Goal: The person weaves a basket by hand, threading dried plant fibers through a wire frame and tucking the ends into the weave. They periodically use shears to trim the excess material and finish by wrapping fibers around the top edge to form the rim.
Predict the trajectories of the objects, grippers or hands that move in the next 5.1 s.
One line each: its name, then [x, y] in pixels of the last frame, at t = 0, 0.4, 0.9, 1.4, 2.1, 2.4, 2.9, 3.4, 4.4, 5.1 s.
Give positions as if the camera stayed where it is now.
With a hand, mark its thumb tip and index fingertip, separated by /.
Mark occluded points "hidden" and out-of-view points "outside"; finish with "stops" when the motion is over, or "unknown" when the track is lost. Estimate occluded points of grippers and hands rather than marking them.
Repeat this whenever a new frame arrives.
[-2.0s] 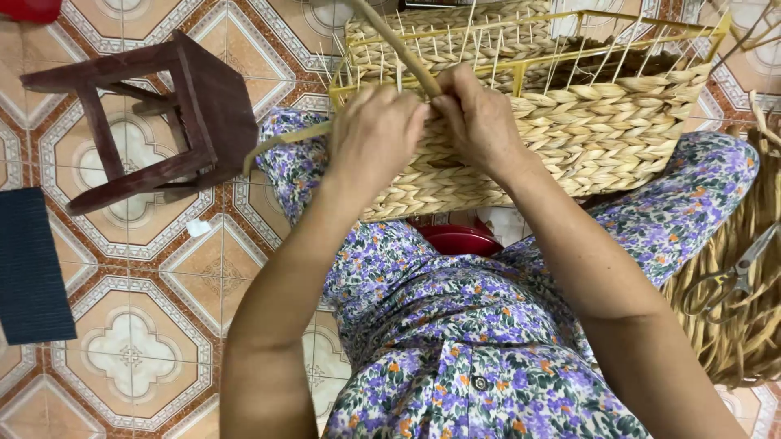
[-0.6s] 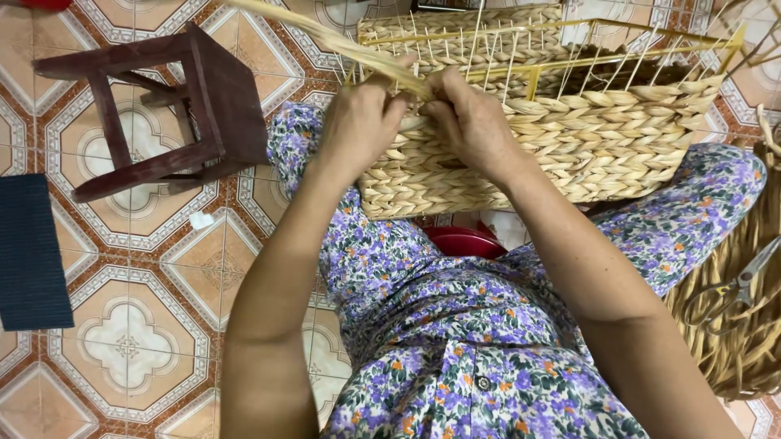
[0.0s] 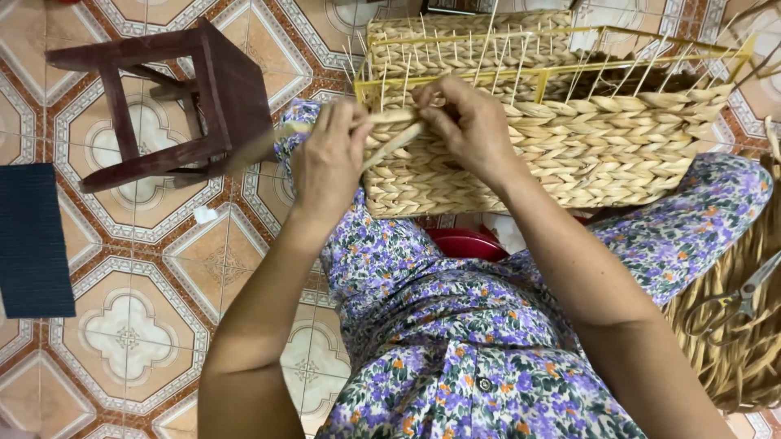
long dried fiber strand: [323, 124] [356, 153] [288, 145] [361, 163] [304, 154] [274, 149] [394, 51] [269, 154] [360, 176] [340, 176]
short dried fiber strand: [384, 151] [332, 147] [367, 80] [359, 117] [382, 124] [378, 122] [371, 119] [360, 148] [352, 94] [359, 119]
left hand: [369, 123]/[358, 120] [368, 150]/[397, 120] [385, 115]/[379, 110] [371, 125]/[369, 100] [346, 164]/[366, 119] [332, 132]/[349, 125] [383, 101]/[375, 103] [334, 135]/[332, 143] [357, 149]/[356, 146] [355, 101]/[365, 93]
right hand: [423, 107]/[421, 107] [444, 79]/[447, 85] [407, 103]/[409, 100] [401, 106]/[398, 111] [413, 88]/[414, 95] [381, 122]/[379, 118] [398, 103]/[397, 95] [387, 101]/[388, 104] [371, 104]/[376, 93] [373, 123]/[364, 106]

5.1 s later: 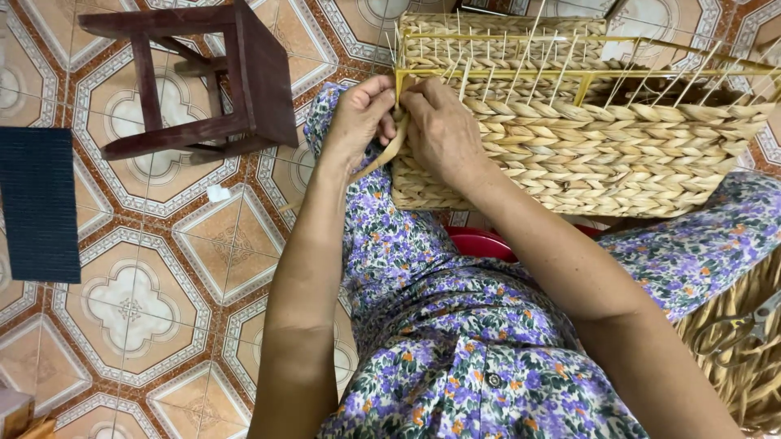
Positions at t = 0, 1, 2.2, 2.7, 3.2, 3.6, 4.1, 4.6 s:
long dried fiber strand: [372, 167] [398, 167] [395, 211] [396, 210] [393, 203] [385, 207] [395, 208] [360, 136]
short dried fiber strand: [397, 112] [381, 124] [394, 115] hidden hidden hidden hidden hidden
left hand: [394, 93]/[405, 86] [406, 168]/[391, 155] [393, 109]/[385, 91] [401, 105]/[402, 105] [395, 106]/[406, 96] [399, 105]/[400, 102] [407, 112]/[390, 84] [392, 128]/[375, 120]
right hand: [413, 117]/[406, 99] [410, 109]/[410, 109] [423, 127]/[411, 107] [432, 144]/[409, 117] [420, 158]/[409, 105] outside [407, 98]/[397, 94] [418, 105]/[411, 103]

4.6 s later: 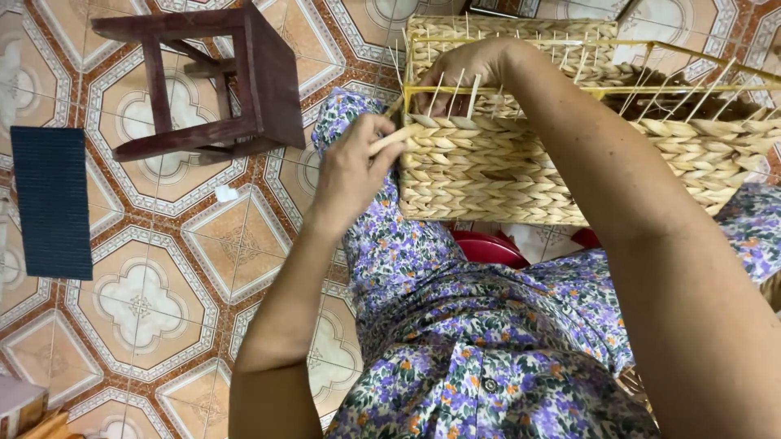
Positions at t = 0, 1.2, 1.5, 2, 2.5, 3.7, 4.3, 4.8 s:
woven basket with yellow wire frame: [586, 139] [601, 208] [662, 246] [709, 248] [693, 230] [687, 231] stops
long dried fiber strand: [372, 149] [386, 175] [490, 226] [544, 247] [618, 269] [695, 372] outside outside
left hand: [404, 142]/[387, 133] [476, 237]/[486, 231] [613, 263]/[637, 264] [735, 229]/[759, 209] [703, 223]/[722, 212] [728, 256]/[720, 228] [733, 263]/[724, 232] [736, 256]/[732, 236]
right hand: [431, 117]/[424, 114] [587, 191]/[587, 174] outside [673, 295]/[703, 283] [654, 280]/[656, 274] [676, 369]/[666, 358] outside/[778, 407] outside

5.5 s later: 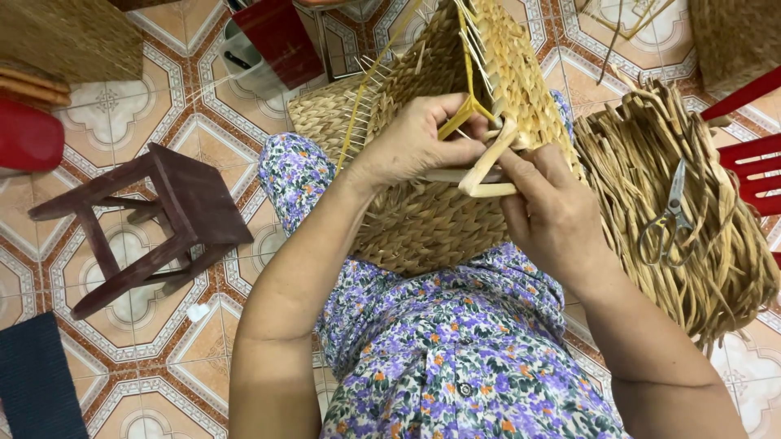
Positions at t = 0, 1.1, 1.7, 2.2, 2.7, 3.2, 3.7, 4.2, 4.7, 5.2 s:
woven basket with yellow wire frame: [454, 140] [457, 141] [457, 141] [456, 141] [452, 141] [449, 142] [446, 141] [447, 142] [449, 148] [422, 157]
long dried fiber strand: [473, 180] [548, 169] [562, 169] [586, 138] [531, 146] [500, 132] [495, 125] hidden hidden hidden
left hand: [483, 151]/[482, 137] [481, 145]/[487, 133] [451, 108]/[480, 127] [481, 126]/[494, 121] [436, 104]/[429, 108] [419, 137]/[405, 137] [405, 146]/[405, 149] [249, 137]/[242, 123] [343, 220]/[338, 212] [304, 173]/[301, 174]
right hand: [510, 189]/[498, 148] [496, 160]/[503, 138] [492, 169]/[500, 141] [501, 143]/[522, 139] [509, 167]/[521, 143] [530, 142]/[536, 127] [516, 134]/[521, 109] [498, 136]/[507, 94] [503, 139]/[514, 96] [546, 174]/[561, 143]

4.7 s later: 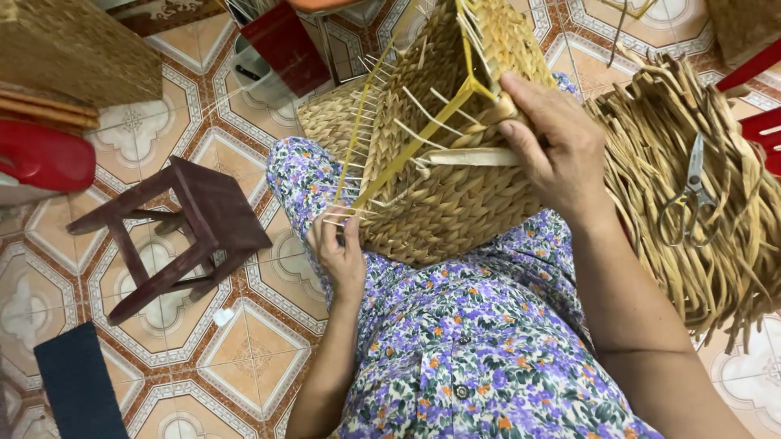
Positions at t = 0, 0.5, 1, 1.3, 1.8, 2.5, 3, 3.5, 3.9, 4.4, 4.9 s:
woven basket with yellow wire frame: [451, 137] [423, 147] [413, 163] [415, 158] [408, 177] [388, 168] [388, 163] [403, 161] [397, 162] [398, 163] [382, 152]
long flat dried fiber strand: hidden hidden hidden hidden hidden hidden hidden hidden [745, 148] outside hidden
left hand: [354, 217]/[348, 210] [311, 170]/[307, 172] [310, 161]/[300, 163] [308, 159]/[300, 158] [321, 164]/[310, 164] [275, 176]/[237, 163] [257, 175]/[243, 166] [266, 167]/[255, 163] [267, 169]/[252, 162] [265, 166]/[236, 155] [427, 195]/[424, 166]
right hand: [502, 121]/[510, 76] [551, 155]/[564, 122] [517, 177]/[531, 157] [503, 179]/[520, 169] [553, 167]/[561, 163] [574, 136]/[572, 140] [703, 136]/[697, 128] [729, 150]/[734, 150] [746, 143]/[754, 141] outside unknown

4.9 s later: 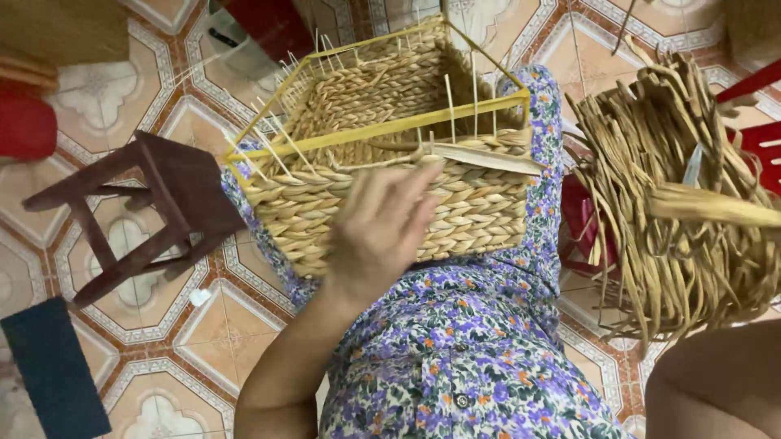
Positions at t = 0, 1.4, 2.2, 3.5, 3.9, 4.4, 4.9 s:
long flat dried fiber strand: hidden [559, 191] [411, 158] [485, 200] [487, 155] [512, 144] [522, 156]
pale protruding fiber end: [486, 159] [464, 194] [489, 189] [474, 187] [486, 175] [503, 176] [520, 172]
left hand: [431, 199]/[430, 170] [392, 159]/[394, 142] [307, 214]/[295, 222] [429, 158]/[444, 151] [463, 141]/[464, 133] [462, 134]/[475, 121] [483, 152]/[477, 142]

